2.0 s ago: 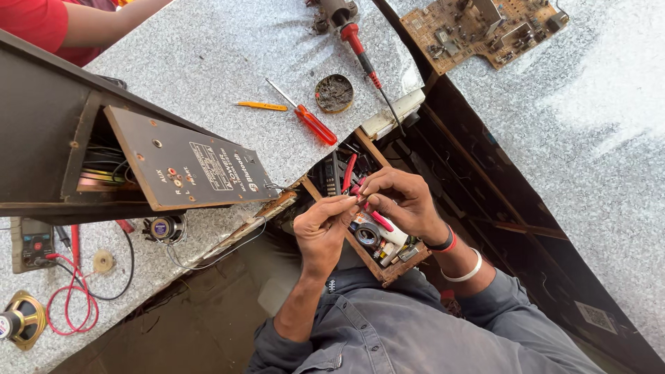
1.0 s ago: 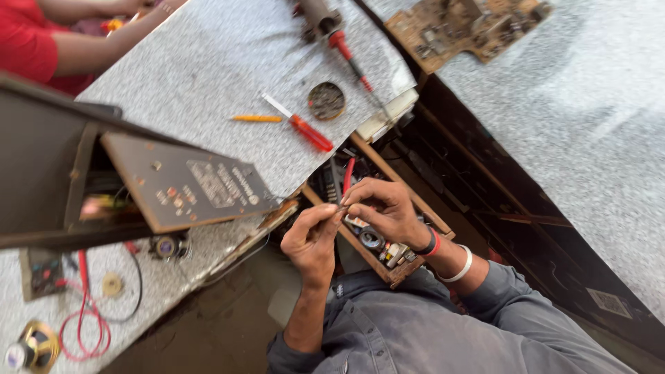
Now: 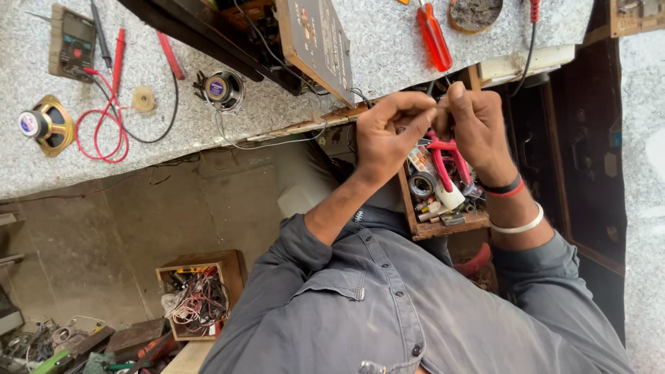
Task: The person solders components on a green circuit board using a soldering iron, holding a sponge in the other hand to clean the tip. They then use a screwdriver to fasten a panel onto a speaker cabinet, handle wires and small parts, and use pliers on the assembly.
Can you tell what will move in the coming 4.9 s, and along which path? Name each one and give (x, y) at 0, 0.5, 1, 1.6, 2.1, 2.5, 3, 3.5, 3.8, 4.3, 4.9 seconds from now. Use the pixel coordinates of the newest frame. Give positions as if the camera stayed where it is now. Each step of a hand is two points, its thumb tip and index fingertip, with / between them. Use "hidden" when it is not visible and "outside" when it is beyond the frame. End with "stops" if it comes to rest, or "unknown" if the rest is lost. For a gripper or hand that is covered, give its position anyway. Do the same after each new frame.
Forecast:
red-handled screwdriver: (430, 27) (430, 27) (426, 26) (467, 11) (460, 29) (454, 30) (450, 31) (447, 27) (452, 32) (447, 45) (449, 31)
brown speaker back panel: (317, 44) (317, 44) (317, 44) (321, 31) (318, 30) (319, 34) (321, 35) (320, 38) (316, 19) (314, 3) (317, 10)
circuit board with metal heat sink: hidden hidden (313, 53) (314, 43) (308, 43) (312, 42) (314, 43) (313, 43) (306, 37) (296, 39) (291, 38)
left hand: (429, 116)/(427, 103) (430, 105)/(421, 71) (314, 99)/(309, 80) (325, 70)/(326, 56) (324, 72)/(324, 60) (326, 73)/(325, 60) (326, 74)/(326, 61) (325, 71)/(326, 60) stops
right hand: (454, 88)/(437, 120) (459, 35)/(453, 62) (425, 15)/(449, 5) (490, 18)/(504, 5) (497, 16)/(508, 8) (495, 13)/(506, 7) (489, 15)/(485, 16) (472, 26)/(480, 10) (468, 43)/(477, 14) (475, 33)/(479, 34) (476, 27)/(475, 9)

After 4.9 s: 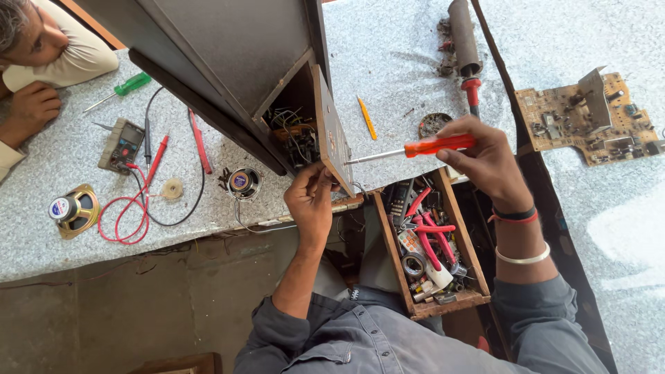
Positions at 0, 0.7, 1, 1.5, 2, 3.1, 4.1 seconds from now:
red-handled screwdriver: (424, 148) (422, 154) (424, 151) (426, 127) (389, 129) stops
brown speaker back panel: (332, 133) (325, 134) (330, 144) (337, 149) (340, 148) (313, 137) (293, 138)
circuit board with metal heat sink: (306, 149) (311, 148) (313, 148) (317, 148) (320, 148) hidden hidden
left hand: (329, 172)/(330, 164) (324, 176)/(325, 170) (327, 176)/(326, 167) (331, 174)/(331, 167) (333, 176)/(331, 164) (323, 178)/(323, 173) (313, 170)/(314, 167)
right hand: (442, 146)/(439, 134) (387, 157)/(408, 128) (394, 163)/(416, 137) (401, 139)/(412, 123) (367, 150)/(371, 150) (339, 169)/(341, 167) (335, 176)/(336, 167)

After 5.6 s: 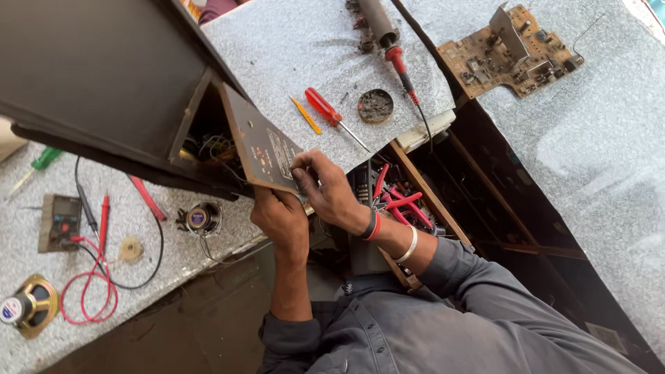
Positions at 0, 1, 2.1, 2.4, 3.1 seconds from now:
brown speaker back panel: (262, 143) (268, 144) (289, 162) stops
left hand: (278, 181)/(270, 169) (283, 183)/(276, 177) (291, 195)/(291, 183) (296, 201)/(304, 191) (291, 205)/(300, 196)
right hand: (296, 173)/(297, 166) (300, 170)/(300, 166) (300, 167)/(297, 159) (300, 165)/(297, 157) (324, 167)/(322, 162)

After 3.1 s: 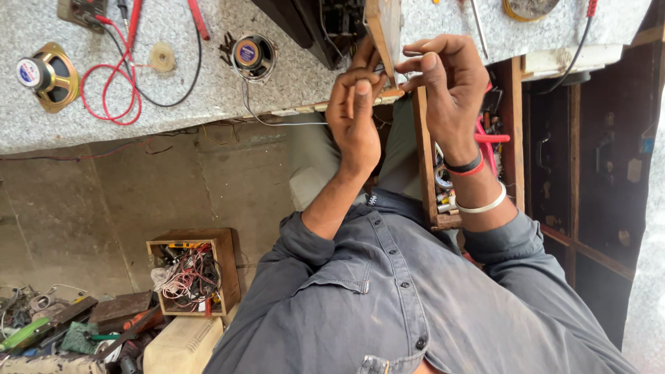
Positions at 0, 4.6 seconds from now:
left hand: (366, 87)/(378, 80) (371, 62)/(331, 32)

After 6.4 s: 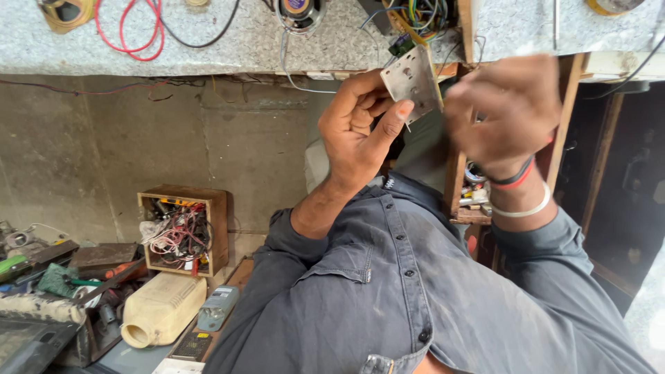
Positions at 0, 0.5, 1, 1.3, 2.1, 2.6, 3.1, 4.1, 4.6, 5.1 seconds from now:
circuit board with metal heat sink: (412, 75) (424, 57) (428, 52) (431, 49) (436, 51) (436, 47) (434, 46) (438, 50) stops
left hand: (405, 107)/(393, 81) (419, 104)/(402, 74) (413, 97)/(401, 72) (415, 93)/(404, 70) (423, 95)/(411, 70) (423, 93)/(410, 67) (422, 93)/(408, 66) (425, 97)/(413, 72) (424, 96)/(412, 72) (419, 85)/(421, 68)
right hand: (450, 84)/(462, 77) (435, 81)/(437, 78) (431, 82)/(439, 80) (432, 81)/(442, 74) (440, 84)/(446, 79) (439, 78)/(453, 71) (440, 79)/(440, 72) (437, 88)/(457, 74) (449, 87)/(460, 82) (443, 85)/(456, 77)

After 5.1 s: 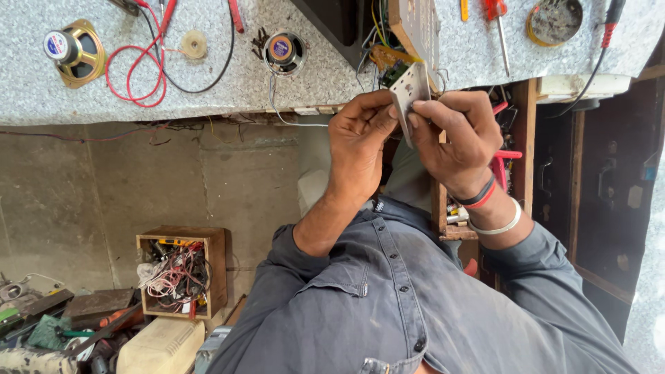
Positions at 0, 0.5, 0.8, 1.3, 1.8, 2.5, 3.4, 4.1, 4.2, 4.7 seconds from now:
circuit board with metal heat sink: (405, 85) (399, 85) (395, 79) (396, 68) (400, 68) (402, 71) (423, 86) (434, 93) stops
left hand: (394, 113)/(394, 98) (392, 106)/(381, 82) (397, 103)/(380, 82) (395, 90)/(383, 76) (400, 81)/(389, 68) (406, 105)/(397, 91) (375, 107)/(361, 80) (397, 124)/(387, 117) (398, 124)/(388, 118) (390, 120)/(383, 108)
right hand: (414, 111)/(423, 103) (410, 111)/(417, 102) (409, 104)/(417, 94) (412, 91)/(413, 92) (437, 86)/(426, 82) (411, 66)/(386, 71) (416, 85)/(395, 85) (432, 89)/(410, 79) (434, 90)/(411, 78) (437, 97)/(416, 89)

